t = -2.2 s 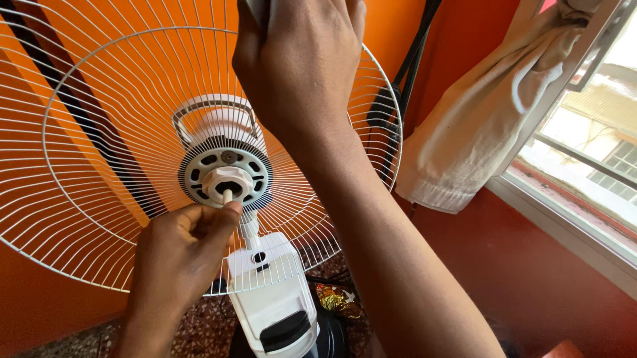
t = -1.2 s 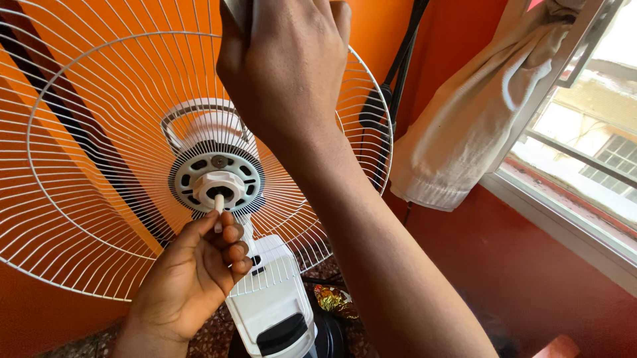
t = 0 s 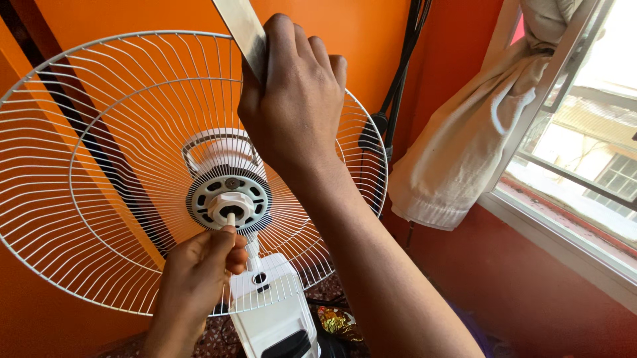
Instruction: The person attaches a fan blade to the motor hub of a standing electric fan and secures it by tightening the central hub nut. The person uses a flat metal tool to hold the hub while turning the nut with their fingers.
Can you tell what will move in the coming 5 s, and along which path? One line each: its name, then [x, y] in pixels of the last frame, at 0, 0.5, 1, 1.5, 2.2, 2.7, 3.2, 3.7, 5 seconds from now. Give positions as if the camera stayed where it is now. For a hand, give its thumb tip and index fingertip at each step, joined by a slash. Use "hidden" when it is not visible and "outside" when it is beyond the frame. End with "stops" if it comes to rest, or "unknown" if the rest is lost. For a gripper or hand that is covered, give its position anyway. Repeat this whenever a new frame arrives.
flat metal tool: [245, 35] [238, 26] [238, 26] [239, 3] outside outside [254, 37] [263, 63] [268, 67]
left hand: [230, 228]/[246, 247] [223, 231]/[238, 240] [217, 227]/[232, 236] [216, 226]/[229, 235] [219, 228]/[237, 239] [221, 232]/[237, 239] [238, 230]/[240, 256] [226, 228]/[241, 250] [238, 229]/[223, 249]
right hand: [251, 60]/[269, 45] [251, 59]/[267, 47] [246, 56]/[262, 42] [250, 53]/[267, 40] [252, 44]/[273, 54] [251, 39]/[272, 57] [247, 49]/[266, 58] [253, 59]/[260, 49] [257, 58]/[261, 57]

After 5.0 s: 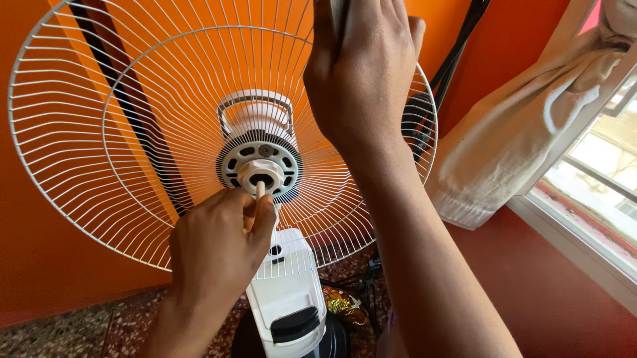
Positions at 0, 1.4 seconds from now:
left hand: [271, 201]/[252, 220] [256, 194]/[273, 219]

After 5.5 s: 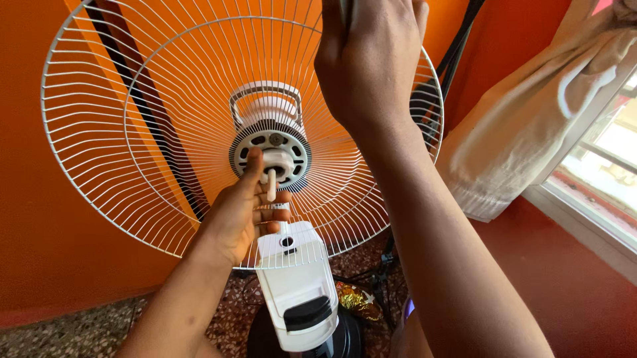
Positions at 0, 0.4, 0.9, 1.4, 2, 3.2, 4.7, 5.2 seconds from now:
flat metal tool: [345, 14] [345, 1] outside outside [344, 6] [349, 6] hidden [347, 3]
left hand: [251, 155]/[280, 186] [238, 165]/[296, 177] [236, 167]/[296, 181] [251, 174]/[231, 166] [284, 185]/[274, 156] [295, 172]/[258, 155] [280, 182]/[283, 160] [299, 196]/[292, 159]

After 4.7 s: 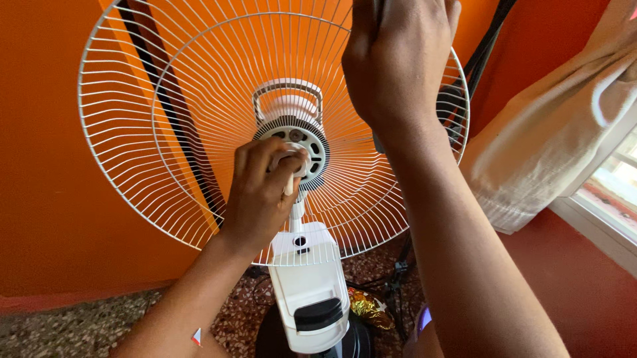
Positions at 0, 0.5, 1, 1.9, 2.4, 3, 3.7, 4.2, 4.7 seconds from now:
left hand: [298, 181]/[303, 159] [317, 195]/[312, 158] [304, 189]/[308, 151] [304, 175]/[290, 147] [305, 174]/[282, 142] [297, 182]/[285, 146] [299, 170]/[281, 145] [296, 169]/[283, 143] [294, 168]/[282, 133]

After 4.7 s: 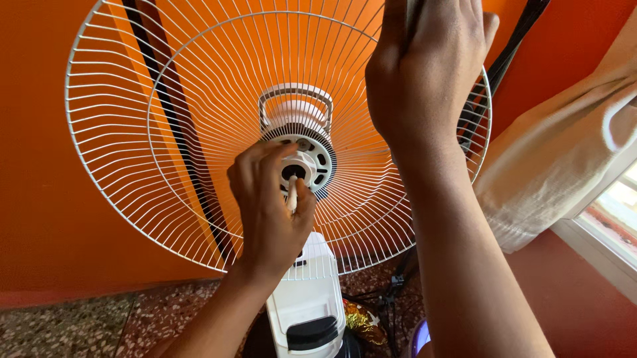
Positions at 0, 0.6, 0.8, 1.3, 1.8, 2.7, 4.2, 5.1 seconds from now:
flat metal tool: [413, 18] [410, 20] [413, 14] outside outside outside outside outside
left hand: [301, 183]/[291, 146] [300, 182]/[292, 149] [305, 185]/[308, 150] [304, 188]/[303, 149] [306, 188]/[297, 150] [316, 196]/[288, 160] [300, 214]/[311, 162] [300, 199]/[298, 159]
right hand: outside/[404, 6] outside/[402, 6] outside outside/[415, 20] outside/[417, 15] outside/[419, 23] outside/[416, 22] outside/[424, 26]

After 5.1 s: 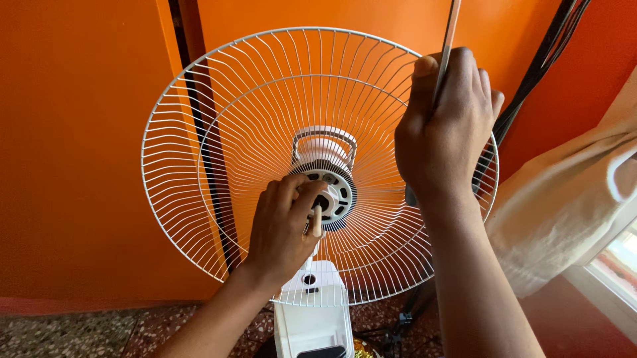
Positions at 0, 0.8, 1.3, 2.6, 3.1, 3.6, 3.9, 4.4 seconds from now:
flat metal tool: [447, 52] [449, 39] [435, 32] [399, 60] stops
left hand: [320, 220]/[321, 185] [331, 227]/[331, 191] [330, 224]/[328, 192] [325, 213]/[326, 186] [324, 214]/[326, 186] [318, 218]/[323, 187] [322, 222]/[324, 186] [325, 217]/[324, 188]
right hand: [426, 63]/[430, 90] [421, 58]/[427, 89] [417, 62]/[428, 81] [403, 81]/[423, 60] [401, 82]/[422, 62] [398, 83]/[423, 63] [399, 83]/[424, 65] [397, 79]/[419, 68]

